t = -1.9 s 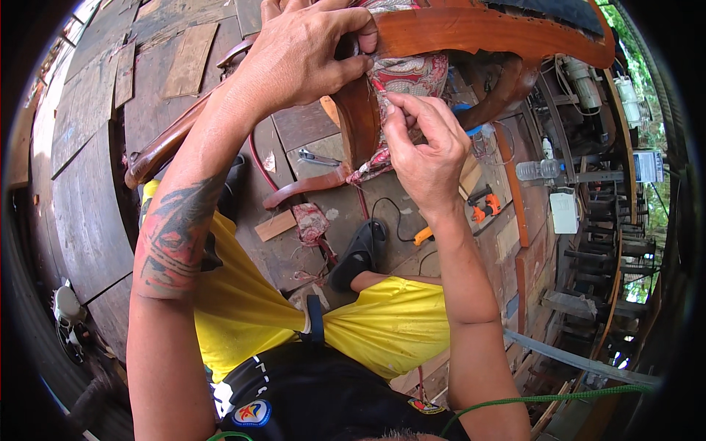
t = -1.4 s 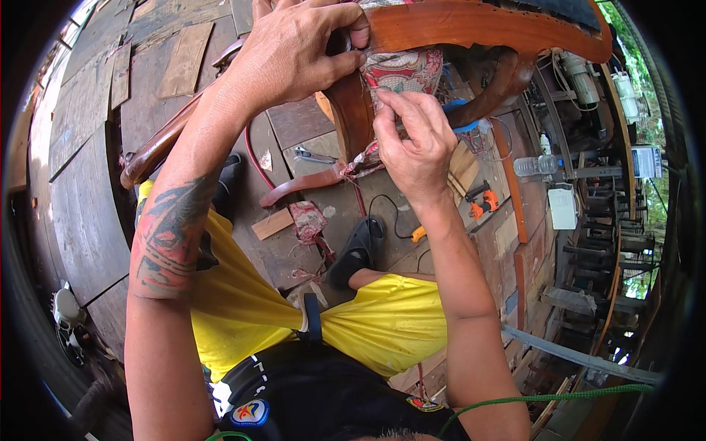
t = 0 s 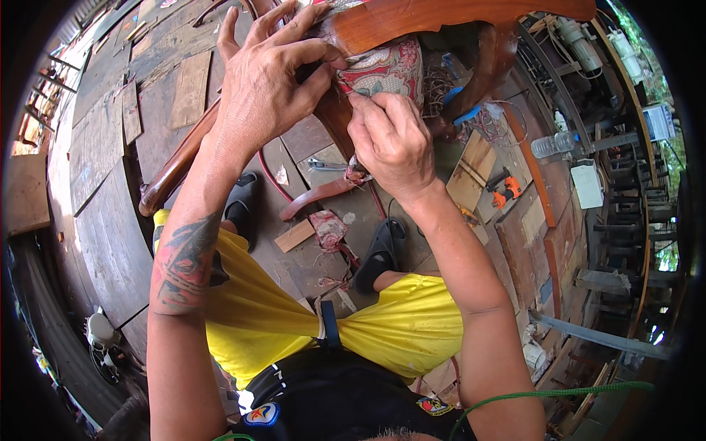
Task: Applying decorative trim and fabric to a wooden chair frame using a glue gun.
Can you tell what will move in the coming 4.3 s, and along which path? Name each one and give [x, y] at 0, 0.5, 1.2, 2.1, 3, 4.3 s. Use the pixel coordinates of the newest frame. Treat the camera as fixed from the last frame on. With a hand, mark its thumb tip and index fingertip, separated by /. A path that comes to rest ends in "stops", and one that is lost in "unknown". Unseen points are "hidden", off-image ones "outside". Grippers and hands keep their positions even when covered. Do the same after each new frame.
left hand: [323, 68]/[330, 57] [324, 65]/[335, 54] [310, 80]/[333, 71] [278, 86]/[334, 78] [279, 116]/[343, 80] [283, 105]/[339, 81]

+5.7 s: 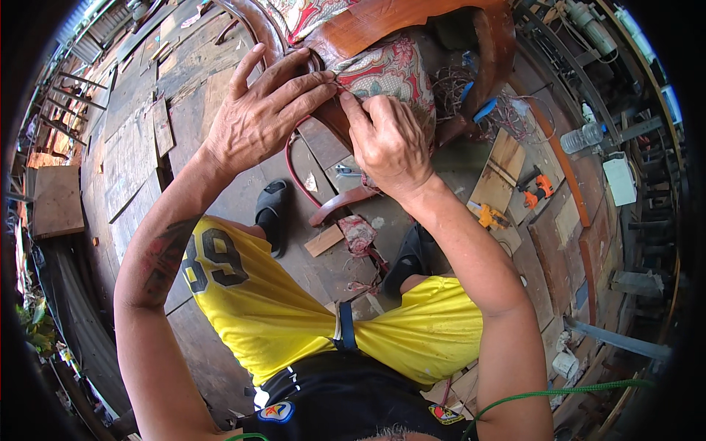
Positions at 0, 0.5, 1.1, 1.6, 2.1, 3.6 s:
left hand: [291, 106]/[334, 86] [292, 103]/[332, 86] [306, 104]/[336, 86] [312, 105]/[334, 89] [317, 107]/[331, 90] [331, 99]/[328, 93]

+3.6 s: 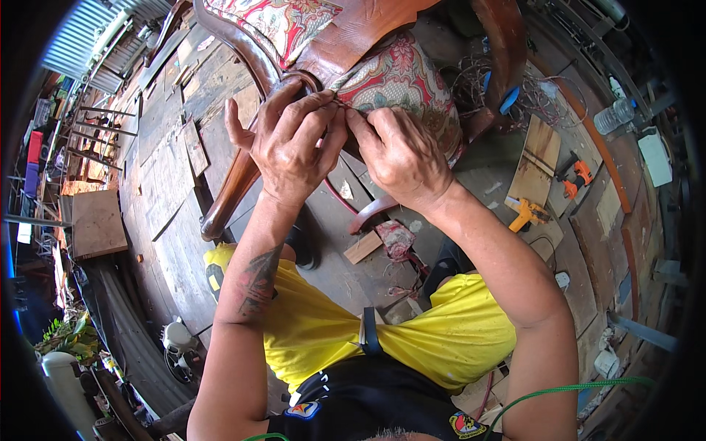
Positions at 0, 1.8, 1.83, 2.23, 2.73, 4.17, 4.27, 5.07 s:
red patterned fabric trim strip: [343, 105] [342, 112] [342, 112] [342, 106] [346, 106] [373, 151] [374, 153] [374, 185]
right hand: [368, 136]/[352, 110] [372, 146]/[355, 120] [372, 146]/[355, 120] [371, 140]/[355, 114] [372, 143]/[361, 111] [393, 268]/[393, 266] [366, 288]/[365, 286] [471, 337]/[465, 339]

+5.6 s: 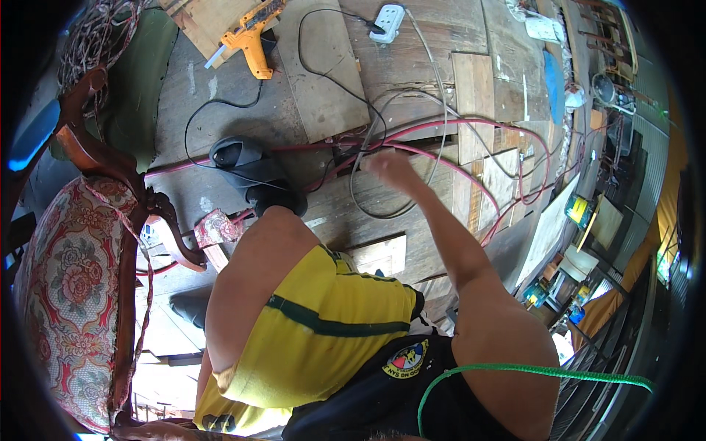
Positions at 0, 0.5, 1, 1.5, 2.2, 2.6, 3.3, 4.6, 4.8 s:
red patterned fabric trim strip: [148, 281] [147, 287] [150, 277] [135, 315] [118, 396] [114, 396] [115, 402] stops
small yellow-wrapped blade: hidden [358, 59] [364, 57] [326, 64] [93, 401] [95, 406] [94, 406] [98, 410] [100, 413]
left hand: [91, 387]/[89, 383] [85, 390]/[84, 386] [101, 410]/[100, 405] unknown
right hand: [365, 166]/[370, 168] [365, 65]/[367, 56] [367, 61]/[368, 61] [335, 70]/[331, 67] [98, 406]/[87, 406] [96, 411]/[90, 410] [94, 414]/[87, 410] [98, 411]/[96, 417] [100, 413]/[98, 421]

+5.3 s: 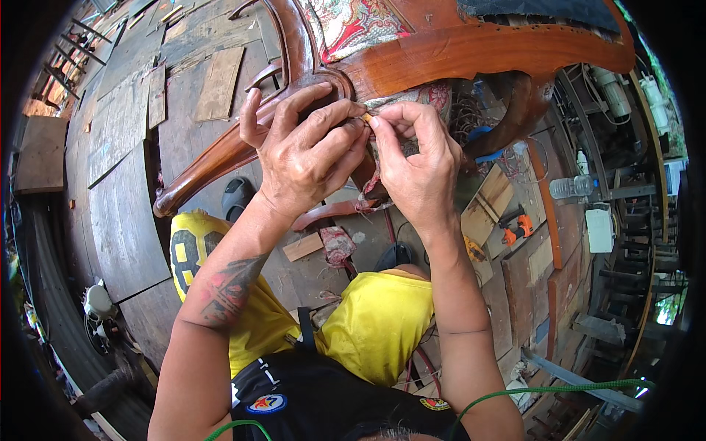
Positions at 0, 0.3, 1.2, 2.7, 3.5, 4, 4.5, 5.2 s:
red patterned fabric trim strip: [374, 172] [375, 174] [375, 164] [374, 175] [369, 165] [351, 190] [360, 169] [377, 148]
small yellow-wrapped blade: [367, 117] [367, 117] [376, 138] [365, 119] [405, 156] [459, 304] hidden hidden
left hand: [357, 137]/[353, 132] [356, 138]/[354, 133] [356, 135]/[352, 133] [356, 136]/[351, 133] [345, 136]/[346, 133] [316, 89]/[313, 84] [326, 120]/[333, 112] [359, 127]/[357, 127]
right hand: [378, 125]/[387, 115] [379, 124]/[388, 115] [390, 144]/[387, 134] [379, 127]/[377, 119] [415, 161]/[414, 153] [461, 303]/[462, 300] [462, 305]/[467, 303] [385, 152]/[388, 144]

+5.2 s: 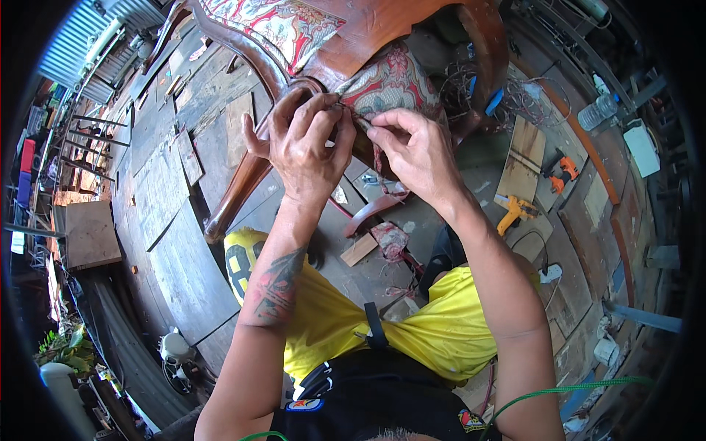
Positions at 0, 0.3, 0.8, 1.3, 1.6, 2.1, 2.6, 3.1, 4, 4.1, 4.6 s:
red patterned fabric trim strip: [367, 128] [371, 143] [372, 138] [371, 138] [370, 139] [371, 140] [371, 139] [370, 142] [372, 144] [372, 144] hidden
right hand: [375, 129]/[378, 122] [386, 113]/[388, 109] [376, 90]/[389, 98] [382, 91]/[369, 76] [395, 93]/[373, 76] [394, 97]/[368, 78] [393, 97]/[368, 76] [394, 94]/[372, 74] [387, 104]/[364, 88] [387, 104]/[364, 87] [394, 106]/[363, 82]

